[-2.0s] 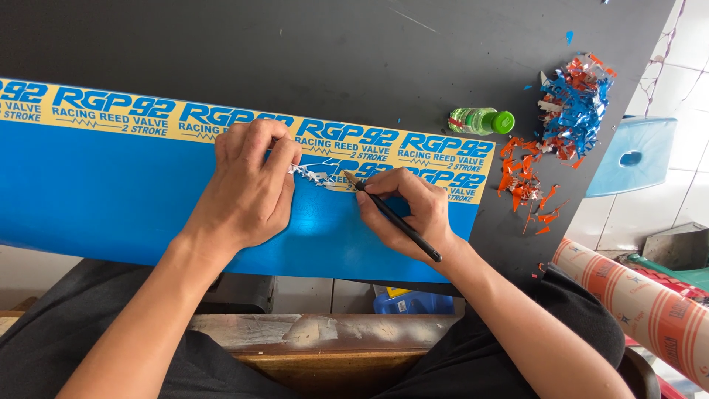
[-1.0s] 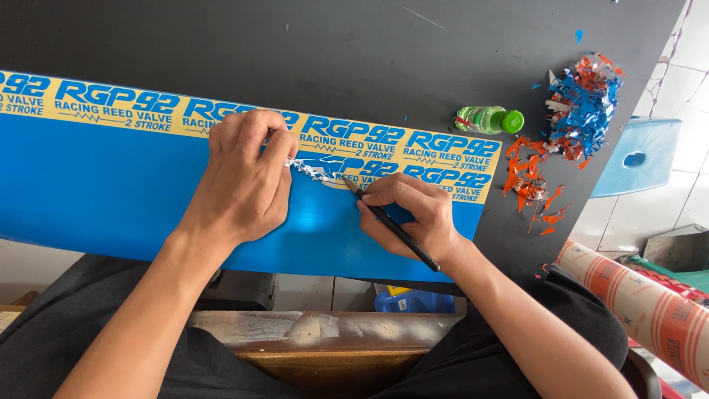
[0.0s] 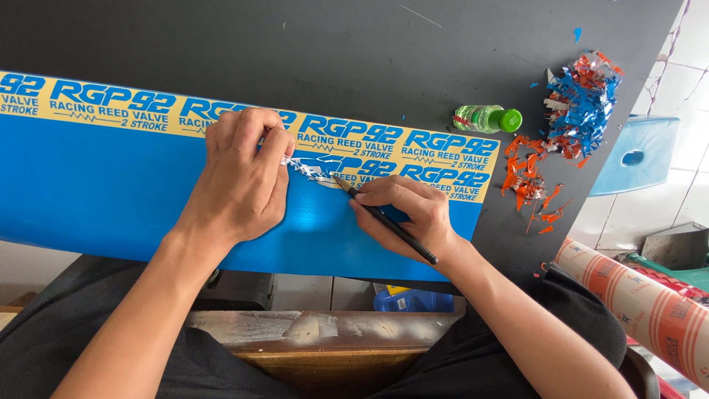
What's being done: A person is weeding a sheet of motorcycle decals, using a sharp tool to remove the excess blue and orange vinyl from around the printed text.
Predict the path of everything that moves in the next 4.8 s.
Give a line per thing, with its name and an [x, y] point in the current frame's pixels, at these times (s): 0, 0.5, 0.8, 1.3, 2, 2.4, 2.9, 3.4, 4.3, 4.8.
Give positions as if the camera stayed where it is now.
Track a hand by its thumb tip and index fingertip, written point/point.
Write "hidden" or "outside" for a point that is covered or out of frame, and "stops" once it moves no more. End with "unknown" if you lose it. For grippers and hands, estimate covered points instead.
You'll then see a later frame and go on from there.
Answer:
peeled strip of blue vinyl: [306, 170] [310, 171] [305, 170] [301, 167] [301, 168] [301, 168] [297, 166] [295, 166] [291, 165] [289, 164]
left hand: [278, 164]/[287, 162] [281, 166]/[292, 165] [278, 164]/[290, 163] [270, 160]/[282, 161] [269, 162]/[281, 161] [269, 162]/[283, 161] [265, 161]/[279, 158] [264, 159]/[276, 155] [256, 157]/[267, 154] [254, 158]/[264, 154]

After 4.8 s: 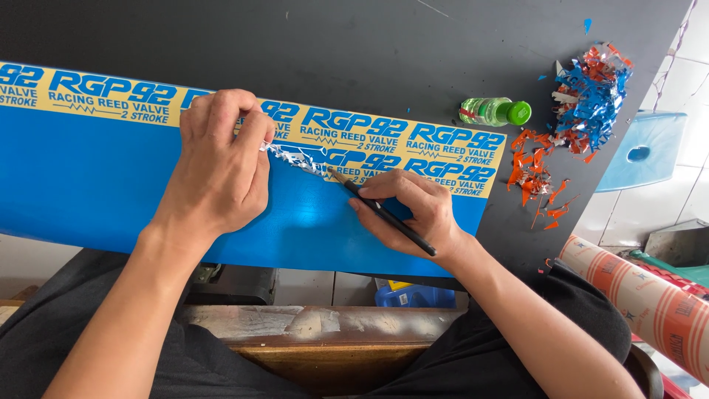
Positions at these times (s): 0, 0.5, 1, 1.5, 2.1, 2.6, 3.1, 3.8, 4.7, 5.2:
peeled strip of blue vinyl: [291, 157] [292, 157] [291, 158] [286, 158] [281, 161] [275, 159] [274, 158] stops
left hand: [256, 151]/[266, 147] [258, 145]/[265, 140] [260, 147]/[267, 141] [253, 148]/[260, 148] [245, 150]/[253, 149] [237, 147]/[246, 146] [230, 145]/[242, 145] [229, 144]/[236, 143] [231, 146]/[239, 144] [225, 146]/[234, 145]

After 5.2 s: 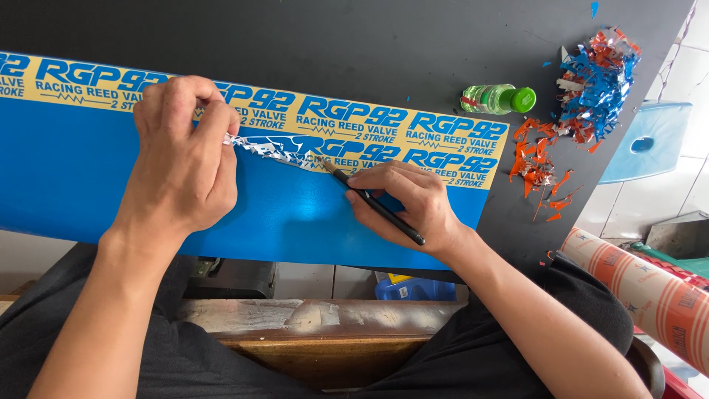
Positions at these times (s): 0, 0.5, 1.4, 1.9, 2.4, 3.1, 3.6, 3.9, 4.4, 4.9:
black craft knife: [376, 205] [374, 205] [370, 203] [371, 203] [370, 204] [373, 205] [379, 212] [364, 254] [418, 370] [434, 388]
peeled strip of blue vinyl: [264, 149] [257, 146] [249, 144] [242, 141] [236, 141] [231, 138] [225, 125] [271, 170] [676, 198] [641, 65]
left hand: [218, 137]/[228, 136] [207, 136]/[220, 133] [199, 131]/[206, 127] [191, 125]/[198, 126] [185, 121]/[191, 123] [173, 119]/[181, 119] [183, 114]/[196, 118] [223, 155]/[236, 150] [684, 159]/[671, 166] [656, 32]/[638, 39]
right hand: [349, 201]/[352, 186] [348, 204]/[351, 185] [346, 204]/[344, 186] [348, 204]/[346, 184] [348, 205]/[345, 183] [350, 206]/[344, 181] [354, 205]/[352, 194] [340, 253]/[339, 247] [398, 365]/[398, 361] [420, 377]/[418, 376]

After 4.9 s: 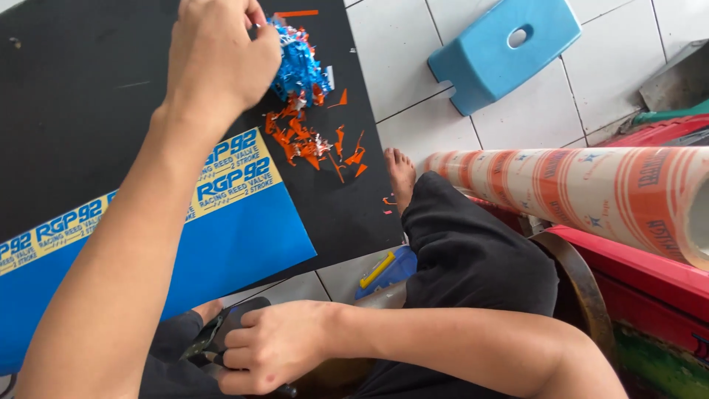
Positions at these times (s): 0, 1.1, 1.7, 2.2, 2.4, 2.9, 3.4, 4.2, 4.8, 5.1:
black craft knife: [253, 374] [352, 90] [351, 96] [377, 87] [387, 77] [401, 70] [414, 58] [407, 60] [372, 74] [380, 71]
clump of blue and orange vinyl scraps: [297, 64] [297, 64] [296, 74] [293, 76] [295, 75] [304, 81] [285, 75] stops
left hand: [262, 24]/[254, 36] outside/[255, 14] [286, 86]/[309, 21] [310, 95]/[288, 29] [304, 93]/[296, 40] [302, 93]/[295, 71] [310, 123]/[291, 28] [253, 18]/outside [299, 111]/[301, 49] [298, 146]/[300, 131]
right hand: [225, 369]/[230, 368] [329, 78]/[324, 76] [327, 80]/[321, 79] [362, 70]/[352, 71] [374, 60]/[363, 57] [385, 45]/[370, 44] [401, 34]/[385, 29] [386, 38]/[374, 35] [346, 57]/[337, 63] [354, 51]/[345, 55]

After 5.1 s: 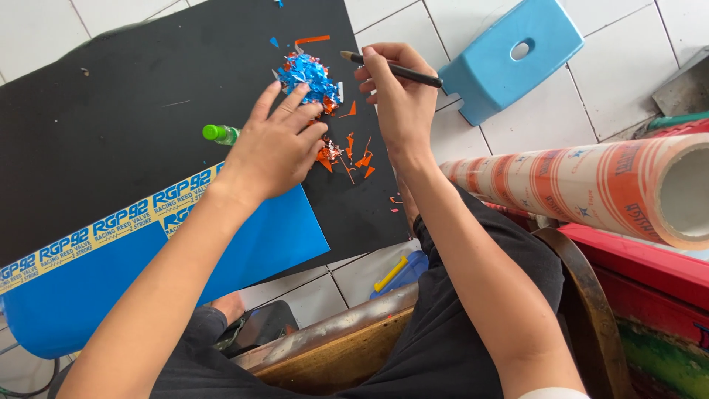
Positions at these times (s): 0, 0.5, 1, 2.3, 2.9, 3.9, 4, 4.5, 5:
black craft knife: [392, 69] [356, 87] [387, 78] [250, 208] [246, 208] stops
left hand: [322, 141]/[323, 129] [318, 150]/[319, 137] [208, 211]/[211, 199] [209, 217]/[191, 183] stops
right hand: [369, 52]/[361, 57] [331, 77]/[328, 83] [365, 60]/[364, 68] [224, 204]/[231, 196] [223, 205]/[228, 197] [219, 204]/[224, 197] [219, 204]/[224, 197] [217, 210]/[219, 202] [219, 205]/[224, 196]

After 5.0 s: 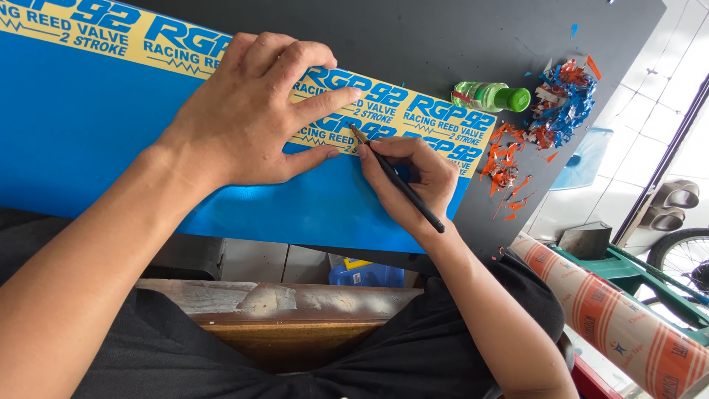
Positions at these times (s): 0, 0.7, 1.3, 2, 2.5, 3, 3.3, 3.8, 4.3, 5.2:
black craft knife: [399, 181] [396, 181] [399, 185] [432, 186] [401, 188] [429, 187] [523, 174] [595, 167] [633, 224] [393, 213]
left hand: [333, 153]/[347, 93] [332, 154]/[346, 93] [332, 154]/[346, 93] [333, 151]/[346, 92] [332, 155]/[347, 91] [335, 151]/[348, 92] [324, 152]/[342, 96] [312, 151]/[325, 87] [317, 163]/[335, 90] [316, 190]/[338, 110]
right hand: [362, 153]/[376, 147] [360, 155]/[372, 147] [363, 157]/[375, 151] [389, 156]/[400, 157] [371, 164]/[382, 158] [391, 158]/[402, 162] [497, 142]/[502, 171] [607, 140]/[582, 147] [658, 210]/[656, 215] [356, 182]/[373, 184]

